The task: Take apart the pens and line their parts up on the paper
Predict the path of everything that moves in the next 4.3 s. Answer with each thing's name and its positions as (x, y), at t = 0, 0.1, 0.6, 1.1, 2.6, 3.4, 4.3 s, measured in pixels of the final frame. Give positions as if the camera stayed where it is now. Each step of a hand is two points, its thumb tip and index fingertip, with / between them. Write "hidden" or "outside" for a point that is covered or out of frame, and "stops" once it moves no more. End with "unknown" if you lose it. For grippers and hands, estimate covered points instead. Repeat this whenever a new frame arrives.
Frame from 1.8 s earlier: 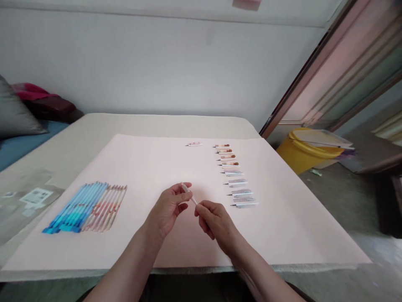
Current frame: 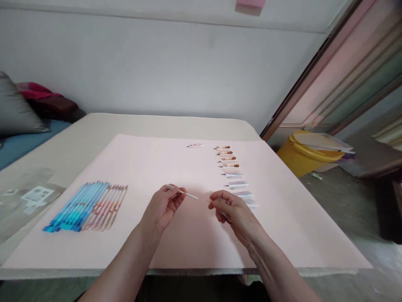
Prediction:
white and pink pen: (183, 192) (184, 193) (190, 195) (199, 193) (196, 199) (206, 211) (205, 210)
left hand: (179, 187)/(175, 189) (181, 188)/(178, 190) (185, 189)/(182, 190) (180, 187)/(177, 188) (198, 197)/(200, 200) (209, 209)/(212, 214) (209, 208)/(212, 213)
right hand: (214, 201)/(212, 199) (215, 198)/(212, 196) (213, 208)/(217, 204) (223, 202)/(228, 200) (208, 210)/(206, 209) (208, 205)/(206, 205) (206, 202)/(211, 206)

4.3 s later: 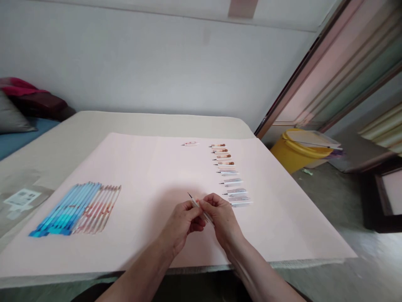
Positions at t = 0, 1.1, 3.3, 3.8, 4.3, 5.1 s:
white and pink pen: (200, 209) (192, 201) (189, 151) stops
left hand: (204, 207)/(206, 211) (197, 202)/(197, 202) (192, 146)/(190, 146) unknown
right hand: (201, 200)/(206, 204) (196, 206)/(192, 196) unknown

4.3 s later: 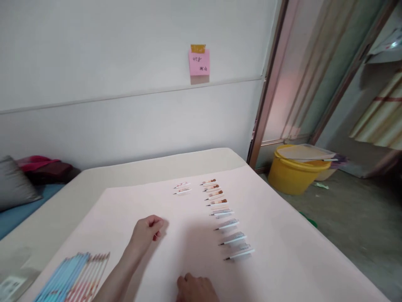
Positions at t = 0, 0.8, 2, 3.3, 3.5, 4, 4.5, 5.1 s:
white and pink pen: (100, 275) (104, 277) (181, 264) (184, 262) (184, 263) (184, 263) (186, 260) (185, 264)
left hand: (164, 221)/(162, 225) (91, 273)/(101, 268) (161, 257)/(160, 268) (162, 262)/(164, 256) (162, 262)/(163, 258) (162, 263)/(163, 259) (161, 264)/(165, 254) (163, 262)/(162, 263)

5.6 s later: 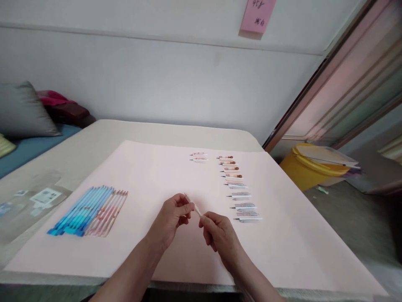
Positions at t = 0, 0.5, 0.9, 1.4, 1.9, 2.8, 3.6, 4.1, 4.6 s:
white and pink pen: (199, 213) (198, 212) (198, 211) (199, 210) (190, 203) (192, 202) (200, 202) (198, 207) (195, 208)
left hand: (194, 204)/(190, 206) (190, 200)/(191, 199) (187, 198)/(187, 200) (192, 203)/(192, 200) (180, 193)/(180, 194) (187, 199)/(186, 197) (189, 201)/(189, 199) (199, 211)/(199, 209) (197, 211)/(198, 208)
right hand: (202, 218)/(201, 229) (202, 217)/(200, 225) (205, 216)/(201, 217) (205, 215)/(201, 215) (206, 214)/(202, 215) (211, 212)/(214, 210) (217, 209)/(221, 213) (209, 214)/(211, 220) (206, 218)/(209, 222)

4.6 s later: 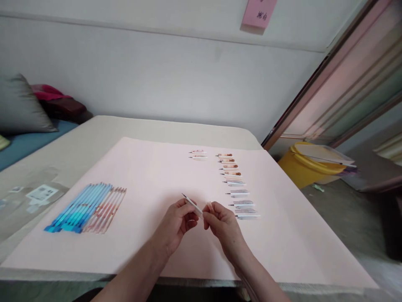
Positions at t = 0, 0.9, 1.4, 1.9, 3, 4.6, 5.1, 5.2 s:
white and pink pen: (195, 206) (199, 215) (200, 218) (198, 214) (202, 204) (202, 174) (202, 164) (202, 163)
left hand: (196, 208)/(197, 205) (202, 214)/(201, 216) (205, 215)/(205, 218) (203, 212)/(203, 215) (194, 199)/(194, 199) (201, 170)/(196, 171) (202, 162)/(199, 162) unknown
right hand: (205, 215)/(208, 219) (206, 209)/(205, 208) (202, 212)/(197, 212) (201, 218)/(194, 208) (216, 206)/(214, 202) (217, 205)/(213, 198) (215, 205)/(210, 202) (215, 206)/(210, 202)

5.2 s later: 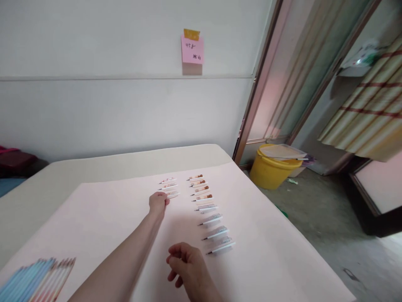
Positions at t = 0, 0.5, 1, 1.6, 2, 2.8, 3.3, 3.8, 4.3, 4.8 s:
white and pink pen: (63, 282) (63, 282) (63, 282) (63, 282) (63, 282) (63, 282) (61, 289) (113, 266) (161, 271) (159, 270)
right hand: (171, 260)/(169, 254) (171, 261)/(168, 255) (172, 261)/(169, 255) (172, 262)/(169, 256) (171, 262)/(168, 255) (161, 274)/(161, 268) (147, 286)/(148, 281) (152, 283)/(152, 277) (145, 281)/outside (143, 287)/outside

